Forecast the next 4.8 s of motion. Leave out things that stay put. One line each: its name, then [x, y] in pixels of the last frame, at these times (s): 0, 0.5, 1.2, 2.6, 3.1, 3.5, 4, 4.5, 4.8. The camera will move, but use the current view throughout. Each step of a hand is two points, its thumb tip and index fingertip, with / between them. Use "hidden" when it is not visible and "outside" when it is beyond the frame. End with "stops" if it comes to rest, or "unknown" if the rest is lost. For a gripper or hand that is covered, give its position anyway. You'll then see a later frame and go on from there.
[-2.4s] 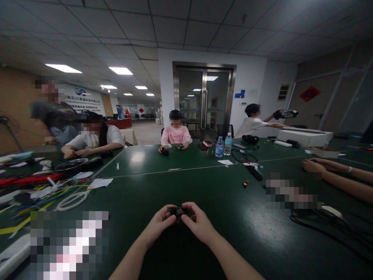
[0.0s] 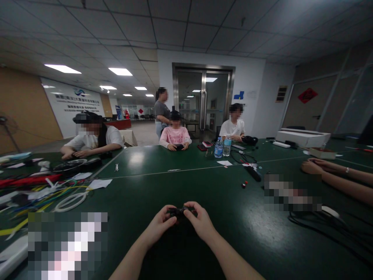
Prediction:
small metallic connector piece: [189, 208] [195, 200] [200, 196] [182, 211] [180, 214] [179, 215] [179, 213] stops
right hand: [185, 210]/[183, 207] [194, 203]/[194, 198] [201, 198]/[199, 193] [183, 215]/[181, 208] [181, 219]/[178, 212] [181, 219]/[177, 213] [182, 217]/[179, 208] [183, 216]/[179, 206] [183, 215]/[180, 206]

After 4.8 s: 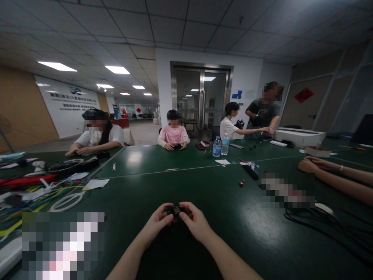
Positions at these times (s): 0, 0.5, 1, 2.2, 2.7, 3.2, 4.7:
small metallic connector piece: [177, 210] [177, 210] [177, 211] [179, 214] [179, 213] [188, 202] [185, 207]
right hand: [182, 214]/[179, 205] [182, 214]/[179, 206] [181, 215]/[179, 207] [179, 219]/[178, 215] [180, 217]/[178, 214] [188, 205]/[187, 200] [184, 209]/[183, 204]

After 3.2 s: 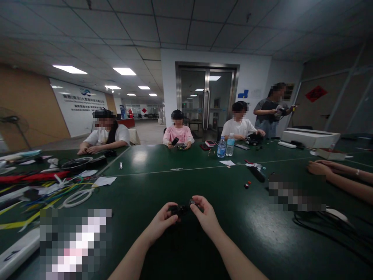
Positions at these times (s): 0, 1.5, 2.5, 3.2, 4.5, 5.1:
small metallic connector piece: [192, 201] [189, 206] [183, 211] [182, 213] [181, 213] [180, 210]
right hand: [192, 205]/[191, 199] [188, 209]/[187, 204] [183, 215]/[181, 210] [184, 219]/[180, 212] [184, 216]/[182, 208] [186, 213]/[183, 207]

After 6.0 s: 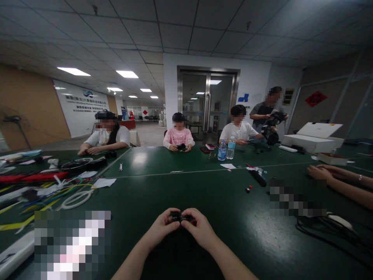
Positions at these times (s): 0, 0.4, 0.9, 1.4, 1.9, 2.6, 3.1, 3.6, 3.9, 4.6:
small metallic connector piece: [183, 217] [184, 215] [195, 204] [206, 197] [193, 206] [184, 216] hidden hidden hidden hidden
right hand: [184, 222]/[181, 217] [185, 218]/[183, 214] [195, 207]/[194, 201] [207, 199]/[206, 193] [192, 209]/[192, 203] [183, 220]/[181, 215] [182, 220]/[180, 217] [185, 223]/[181, 220] [184, 220]/[182, 217] [182, 221]/[179, 214]

